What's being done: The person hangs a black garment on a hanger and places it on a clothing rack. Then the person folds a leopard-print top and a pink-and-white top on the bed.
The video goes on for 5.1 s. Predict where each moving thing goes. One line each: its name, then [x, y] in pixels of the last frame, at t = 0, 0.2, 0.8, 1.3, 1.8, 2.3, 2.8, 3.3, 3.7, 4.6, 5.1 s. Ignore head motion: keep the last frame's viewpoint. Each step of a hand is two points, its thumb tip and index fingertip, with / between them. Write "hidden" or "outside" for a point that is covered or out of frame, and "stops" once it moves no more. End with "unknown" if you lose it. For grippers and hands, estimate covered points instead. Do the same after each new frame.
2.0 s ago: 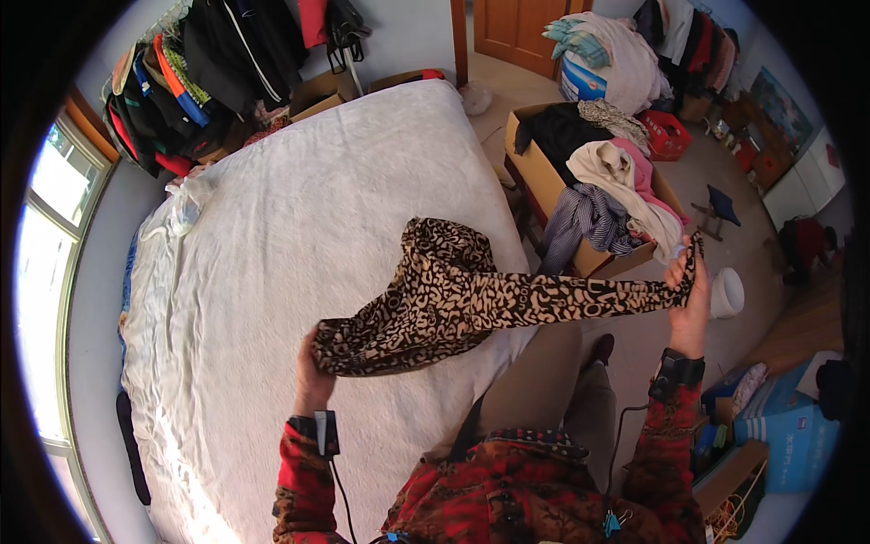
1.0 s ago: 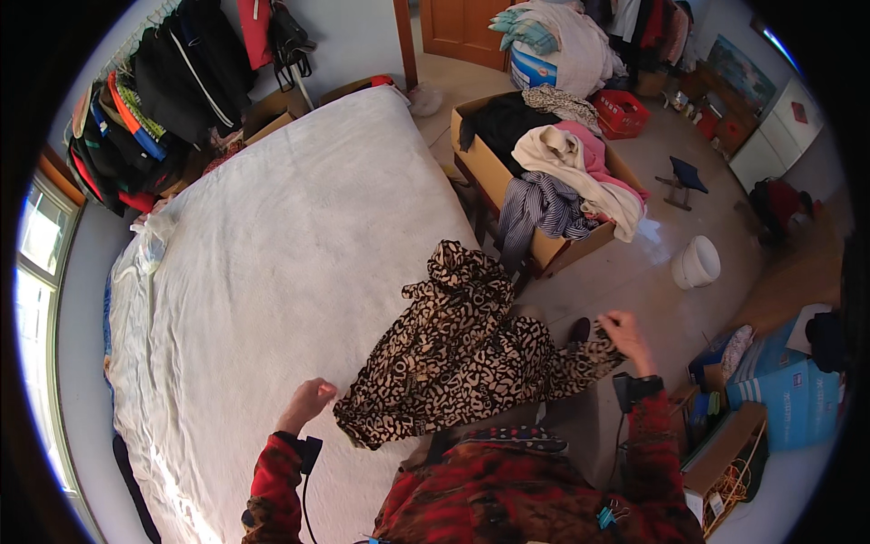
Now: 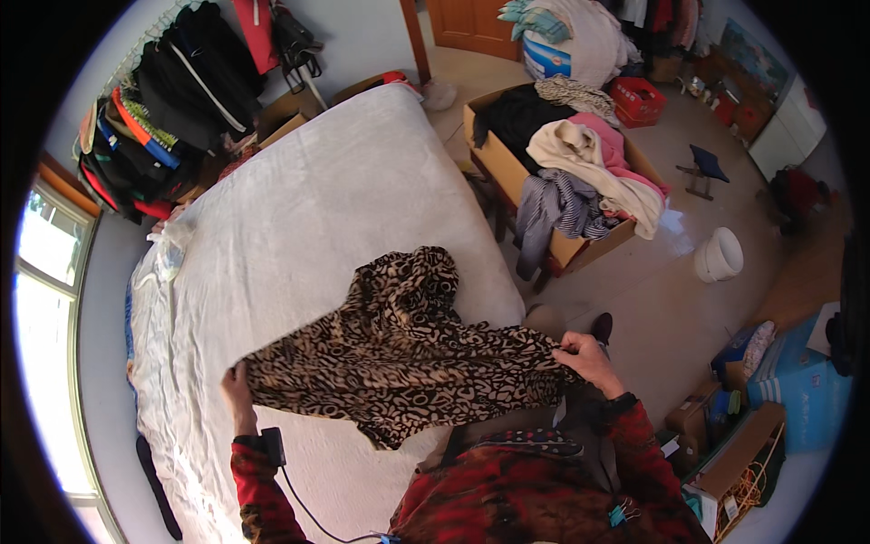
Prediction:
leopard-print long-sleeve top: [408, 360] [408, 372] [429, 370] [418, 381] [432, 387] [431, 380] [432, 380] [434, 379] [434, 378] [408, 286] [327, 311]
left hand: [248, 364]/[252, 369] [284, 394]/[277, 393] [372, 265]/[377, 267] [311, 338]/[312, 340] [418, 344]/[428, 334] [417, 326]/[412, 321] [419, 329]/[416, 313] [423, 337]/[420, 323] [422, 328]/[421, 323] [240, 240]/[237, 201] [116, 250]/[122, 253]
right hand: [554, 352]/[562, 354] [551, 358]/[555, 358] [555, 361]/[560, 364] [561, 383]/[566, 377] [499, 352]/[499, 340] [497, 331]/[499, 322] [515, 321]/[521, 313] [519, 353]/[537, 348] [526, 343]/[537, 342] [594, 92]/[594, 109] [654, 151]/[681, 140]

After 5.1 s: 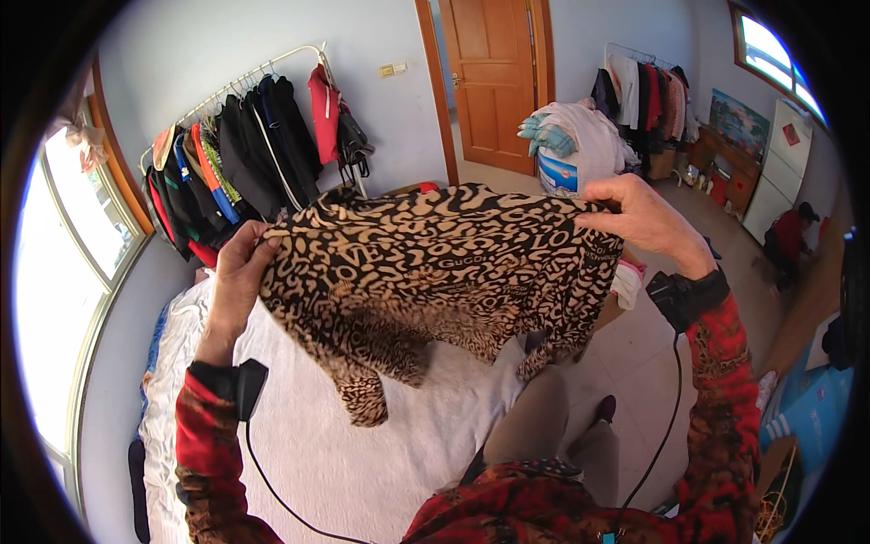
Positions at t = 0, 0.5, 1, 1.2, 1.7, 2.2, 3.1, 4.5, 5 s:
leopard-print long-sleeve top: [442, 279] [402, 292] [413, 341] [415, 347] [415, 352] [416, 361] [417, 357] [412, 349] [413, 347]
left hand: [275, 237]/[276, 242] [260, 220]/[256, 219] [339, 345]/[330, 339] [363, 424]/[346, 419] [352, 451]/[356, 454] [329, 451]/[340, 458] [405, 458]/[400, 446] [369, 434]/[362, 430] [373, 437]/[369, 432]
right hand: [582, 221]/[598, 213] [514, 151]/[521, 154] [482, 315]/[485, 306] [502, 376]/[514, 366] [514, 368]/[518, 372] [524, 368]/[531, 369] [524, 401]/[521, 378] [520, 390]/[519, 381] [536, 349]/[530, 340]

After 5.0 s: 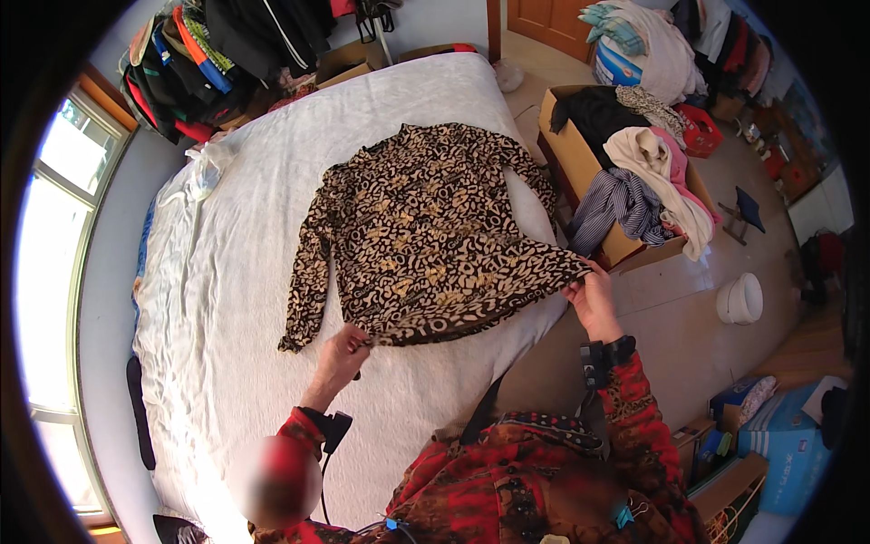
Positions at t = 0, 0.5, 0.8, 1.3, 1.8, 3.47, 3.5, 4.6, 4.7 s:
leopard-print long-sleeve top: [428, 238] [433, 246] [434, 247] [434, 243] [408, 253] [435, 280] [436, 278] [431, 260] [433, 257]
left hand: [368, 350]/[364, 343] [435, 360]/[419, 346] [457, 348]/[443, 328] [363, 349]/[361, 334] [320, 392]/[319, 385] [375, 421]/[372, 414] [373, 419]/[371, 413] [350, 178]/[350, 183] [352, 174]/[349, 177]
right hand: [581, 271]/[575, 257] [590, 276]/[587, 263] [580, 273]/[577, 261] [586, 273]/[583, 266] [597, 288]/[597, 285] [586, 327]/[585, 325] [585, 327]/[585, 324] [540, 308]/[548, 308] [540, 309]/[548, 308]

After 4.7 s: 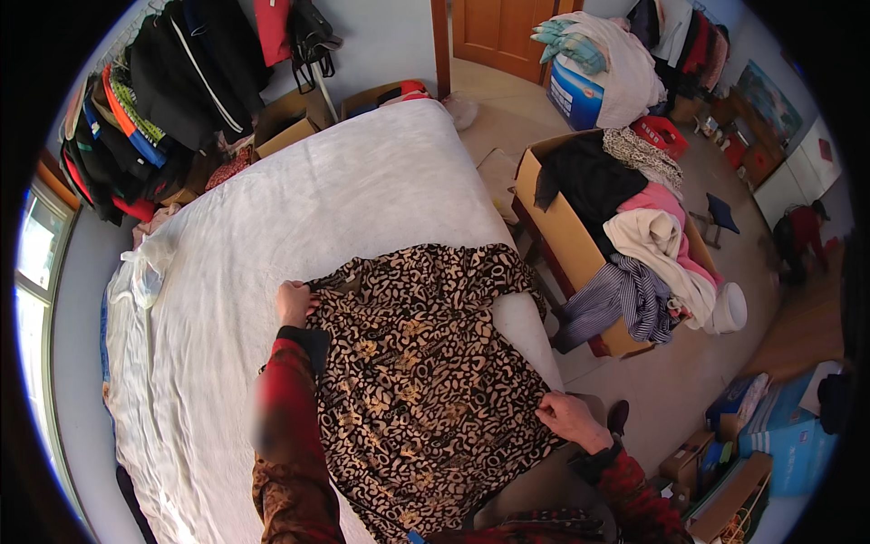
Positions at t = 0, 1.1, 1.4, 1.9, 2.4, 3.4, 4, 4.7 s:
leopard-print long-sleeve top: [415, 374] [450, 377] [460, 381] [455, 397] [447, 397] [452, 395] [435, 398] [407, 428]
left hand: [305, 277]/[302, 281] [486, 258]/[479, 244] [516, 281]/[511, 276] [462, 262]/[464, 254] [393, 269]/[378, 257] [404, 300]/[415, 302] [413, 381]/[415, 390] [260, 443]/[265, 437]
right hand: [538, 413]/[546, 410] [530, 414]/[537, 413] [544, 382]/[536, 390] [586, 278]/[569, 271] [652, 280]/[642, 268] [656, 275]/[645, 269] [551, 410]/[565, 392] [504, 494]/[497, 478]

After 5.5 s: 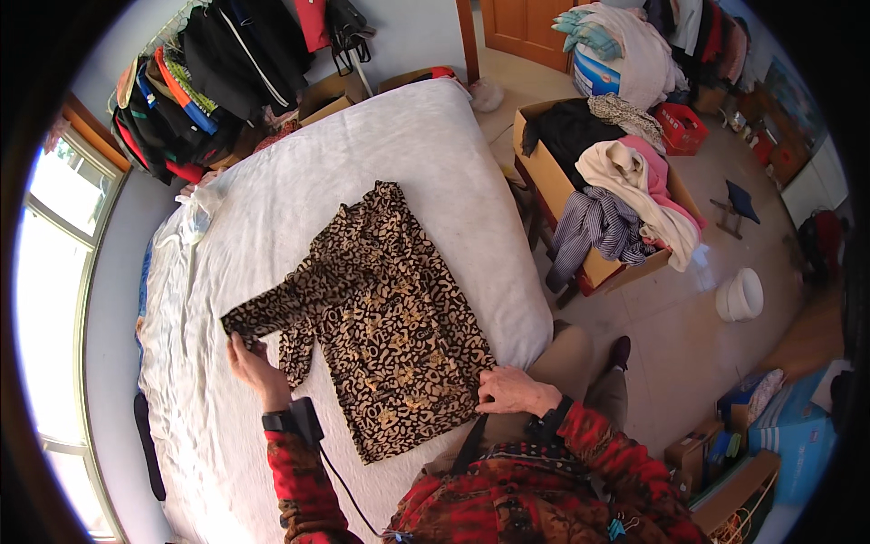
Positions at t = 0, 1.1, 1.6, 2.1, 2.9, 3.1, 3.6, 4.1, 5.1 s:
left hand: [233, 337]/[238, 336] [360, 259]/[350, 253] [366, 217]/[358, 213] [369, 214]/[360, 205] [283, 371]/[277, 378] [277, 368]/[279, 375] [276, 368]/[271, 379] [282, 366]/[274, 374] [458, 382]/[457, 370]
right hand: [481, 406]/[487, 400] [469, 313]/[481, 316] [471, 318]/[483, 323] [470, 315]/[481, 320] [501, 392]/[506, 376] [500, 396]/[508, 383] [517, 369]/[525, 365] [518, 363]/[524, 361] [516, 361]/[520, 359]

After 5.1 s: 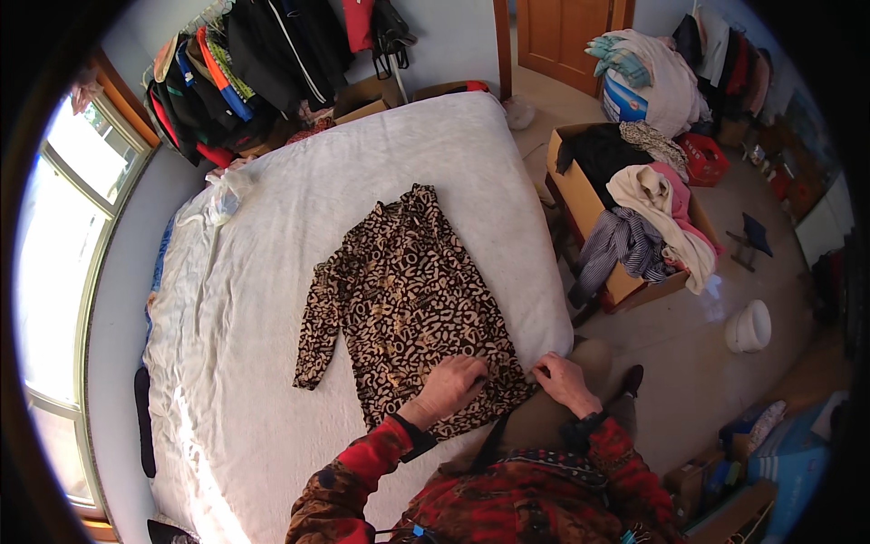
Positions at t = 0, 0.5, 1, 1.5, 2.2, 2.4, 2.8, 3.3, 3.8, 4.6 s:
left hand: [482, 383]/[483, 371] [481, 405]/[483, 393] [449, 309]/[439, 286] [361, 312]/[353, 310] [253, 385]/[248, 388] [236, 384]/[232, 387] [342, 280]/[339, 258] [372, 409]/[348, 398] [436, 424]/[426, 402] [417, 374]/[438, 373]
right hand: [536, 369]/[540, 368] [483, 345]/[493, 354] [499, 358]/[512, 358] [500, 361]/[513, 360] [501, 360]/[511, 357] [504, 361]/[512, 359] [512, 317]/[510, 321] [541, 275]/[531, 287] [519, 171]/[517, 173] [466, 360]/[455, 352]

